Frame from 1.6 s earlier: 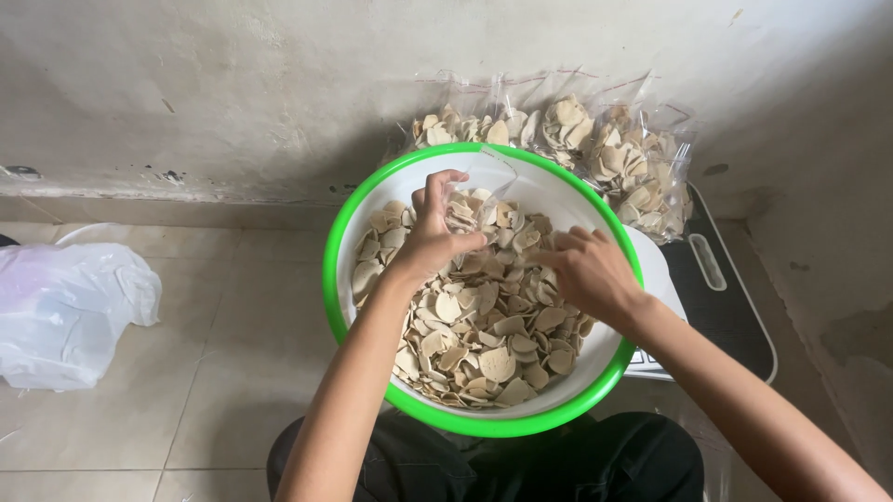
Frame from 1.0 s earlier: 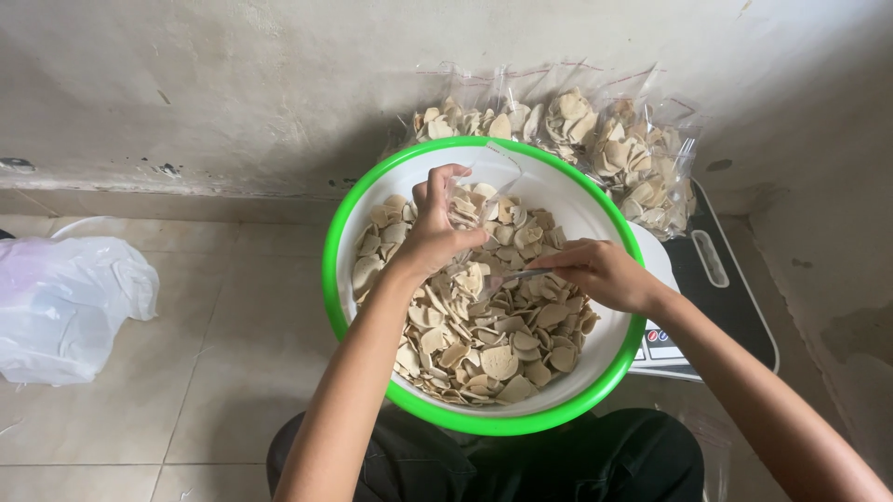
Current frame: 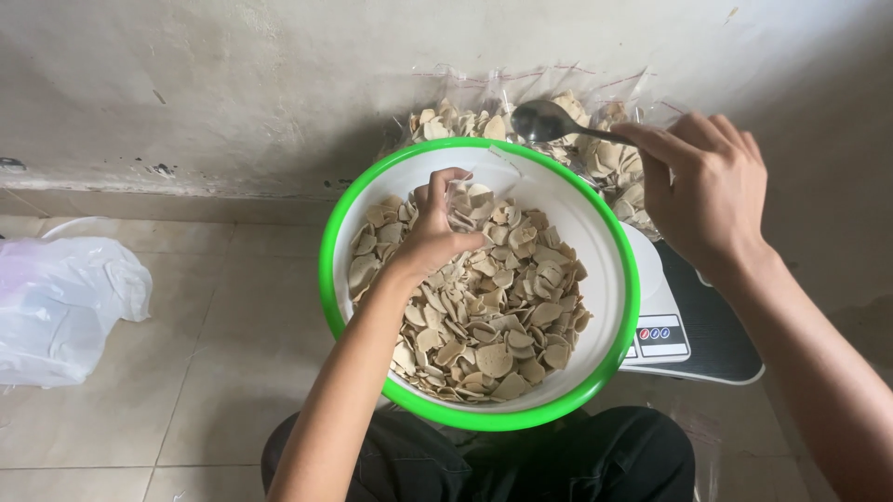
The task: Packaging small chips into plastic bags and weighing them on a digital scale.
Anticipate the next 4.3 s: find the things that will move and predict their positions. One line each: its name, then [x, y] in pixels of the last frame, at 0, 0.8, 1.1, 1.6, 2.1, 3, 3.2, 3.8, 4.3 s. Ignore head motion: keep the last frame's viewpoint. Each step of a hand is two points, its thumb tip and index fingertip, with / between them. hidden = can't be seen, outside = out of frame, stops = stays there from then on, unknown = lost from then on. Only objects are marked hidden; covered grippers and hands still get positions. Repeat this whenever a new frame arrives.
small clear plastic bag of chips: [473, 199] [480, 204] [480, 205] [479, 208] [477, 207] [477, 200] [478, 194] [479, 201] [458, 186]
metal spoon: [582, 131] hidden hidden hidden hidden [523, 285] [539, 217] [577, 112] [528, 225]
left hand: [478, 240]/[466, 171] [487, 240]/[473, 178] [485, 241]/[474, 180] [483, 245]/[473, 183] [481, 242]/[469, 182] [481, 236]/[468, 173] [491, 239]/[477, 174] [502, 240]/[486, 171] [472, 220]/[452, 162]
right hand: [654, 135]/[623, 130] [518, 240]/[493, 243] [525, 258]/[495, 254] [512, 261]/[485, 259] [511, 269]/[482, 271] [569, 262]/[527, 271] [607, 201]/[561, 204] [646, 126]/[619, 110] [552, 224]/[535, 222]

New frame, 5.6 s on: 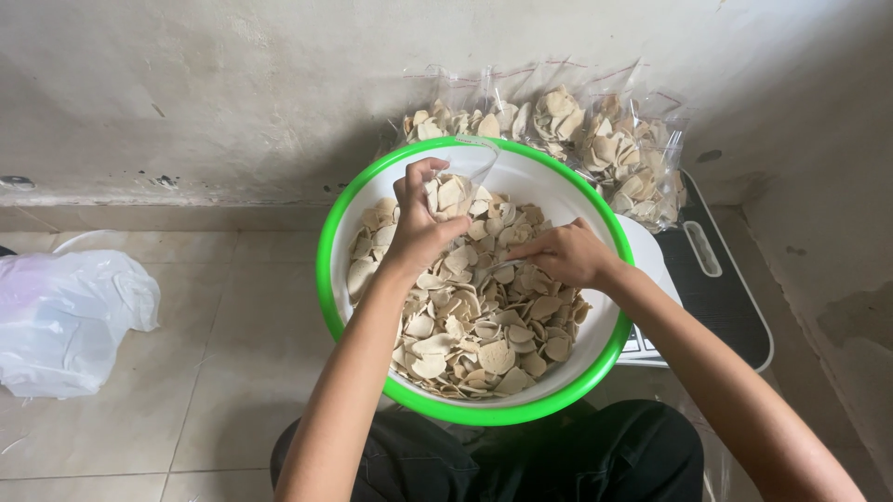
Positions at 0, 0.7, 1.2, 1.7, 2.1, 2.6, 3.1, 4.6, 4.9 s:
metal spoon: [505, 261] [501, 237] [479, 270] [474, 266] [466, 287] [498, 268] [479, 281] [544, 98] [512, 232]
right hand: [538, 261]/[511, 259] [537, 245]/[514, 235] [505, 270]/[477, 265] [509, 265]/[479, 262] [504, 277]/[477, 280] [520, 266]/[496, 264] [507, 277]/[485, 273] [590, 118]/[577, 97] [547, 237]/[533, 228]

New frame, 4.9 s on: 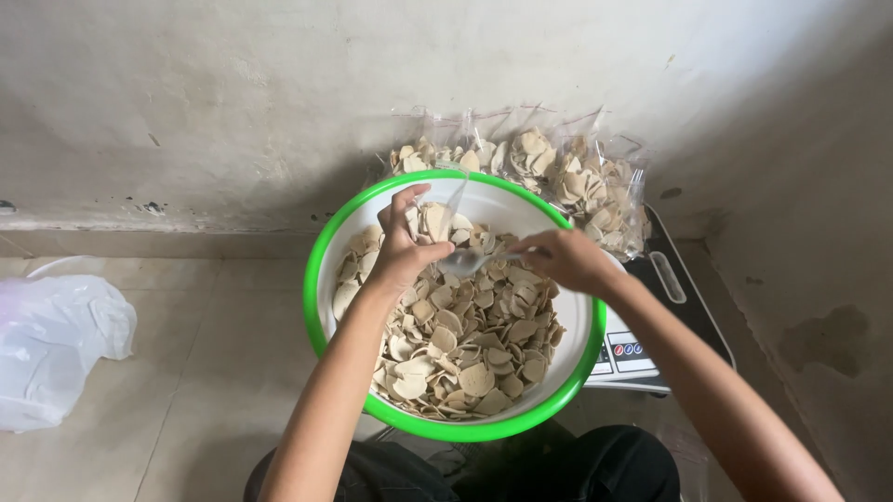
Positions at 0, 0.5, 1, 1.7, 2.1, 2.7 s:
small clear plastic bag of chips: [434, 219] [455, 233] [465, 232] [464, 227] [469, 228] [564, 242]
metal spoon: [495, 257] [472, 287] stops
left hand: [453, 249]/[427, 191] [467, 264]/[447, 213] [468, 249]/[451, 213] [470, 253]/[451, 218] [472, 253]/[458, 211] [403, 287]/[382, 237]
right hand: [527, 261]/[514, 253] [443, 288]/[460, 278] [477, 254]/[474, 243] [476, 239]/[472, 224] [492, 235]/[491, 220] [581, 240]/[586, 235]

